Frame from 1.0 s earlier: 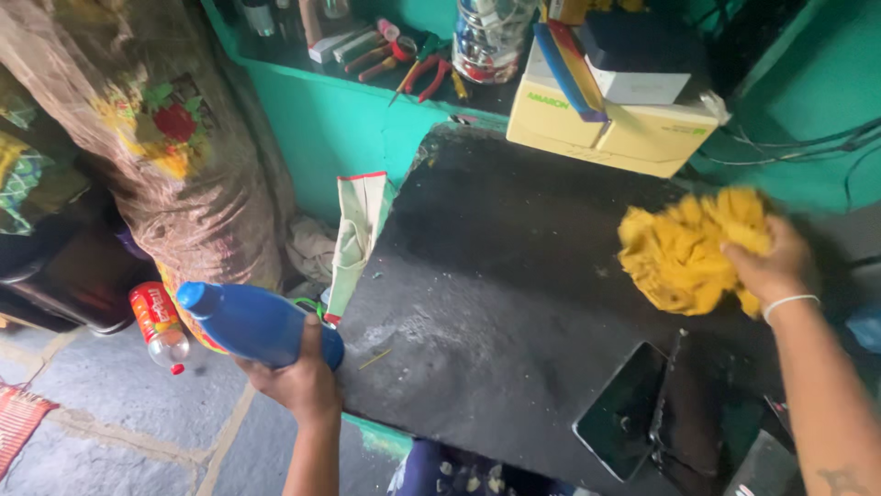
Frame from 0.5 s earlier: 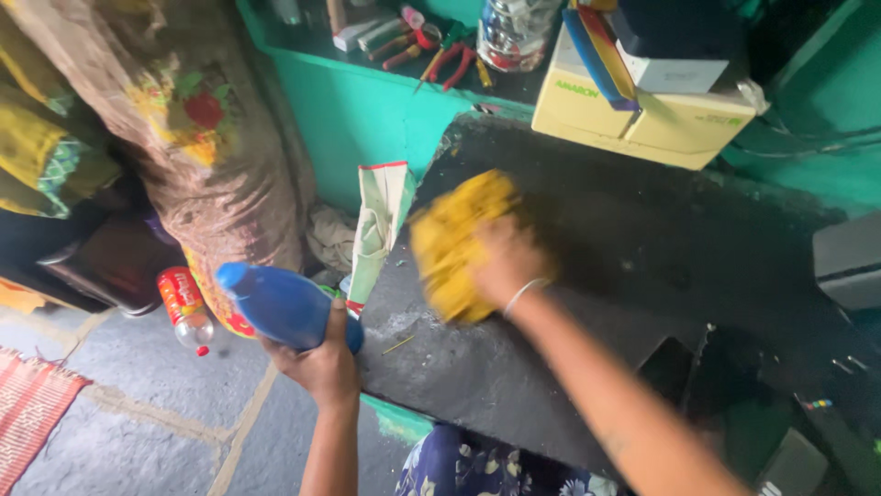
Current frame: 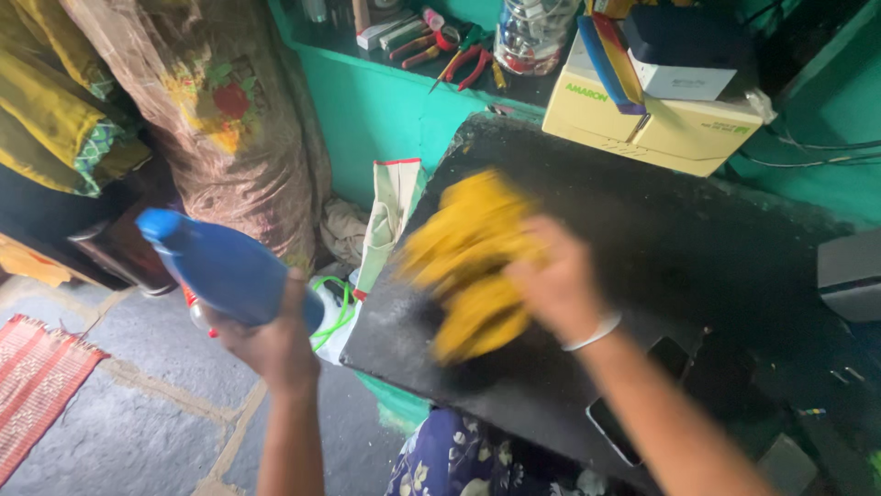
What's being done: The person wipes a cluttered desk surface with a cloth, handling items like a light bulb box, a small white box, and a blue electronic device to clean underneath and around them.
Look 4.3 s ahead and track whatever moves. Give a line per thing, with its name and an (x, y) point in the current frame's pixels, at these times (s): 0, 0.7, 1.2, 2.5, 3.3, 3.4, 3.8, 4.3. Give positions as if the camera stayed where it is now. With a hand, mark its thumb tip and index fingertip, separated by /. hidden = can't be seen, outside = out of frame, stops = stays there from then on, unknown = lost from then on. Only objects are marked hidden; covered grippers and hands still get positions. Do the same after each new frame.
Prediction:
blue plastic bottle: (227, 273) (301, 286) (317, 286) (320, 270) (312, 278) (316, 277) (320, 289) (322, 283)
yellow cloth: (472, 262) (612, 198) (518, 166) (627, 254) (708, 236) (739, 243) (545, 179) (487, 169)
left hand: (298, 274)/(222, 262) (354, 295)/(304, 283) (367, 299)/(314, 281) (366, 279)/(310, 262) (359, 285)/(310, 272) (362, 287)/(312, 272) (367, 302)/(317, 285) (367, 297)/(322, 281)
right hand: (517, 268)/(520, 235) (593, 179)/(642, 166) (509, 169)/(533, 141) (612, 289)/(623, 242) (721, 234)/(744, 210) (708, 243)/(763, 220) (523, 161)/(556, 138) (479, 188)/(470, 156)

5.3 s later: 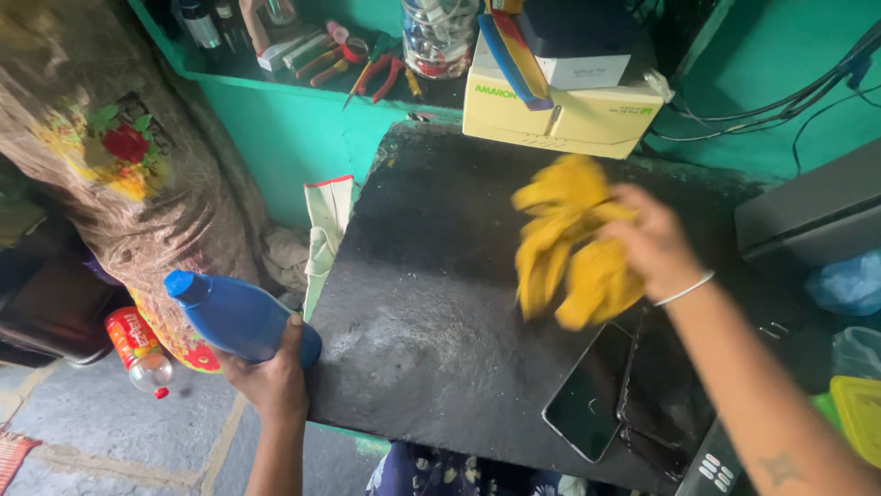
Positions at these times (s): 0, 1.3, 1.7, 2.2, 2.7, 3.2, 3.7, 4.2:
blue plastic bottle: (241, 320) (358, 197) (417, 120) (431, 89) stops
yellow cloth: (574, 241) (588, 229) (599, 213) (493, 198) (460, 273) (374, 421) (694, 215) (613, 217)
left hand: (295, 317)/(229, 307) (394, 216)/(347, 198) (445, 157)/(396, 131) (447, 137)/(404, 107) (422, 201)/(391, 174) (360, 295)/(342, 258) (369, 281)/(344, 251) (460, 246)/(431, 211)
right hand: (605, 232)/(601, 198) (640, 236)/(648, 201) (578, 206)/(609, 171) (480, 199)/(478, 163) (440, 298)/(429, 252) (382, 428)/(360, 386) (715, 208)/(733, 175) (590, 218)/(614, 184)

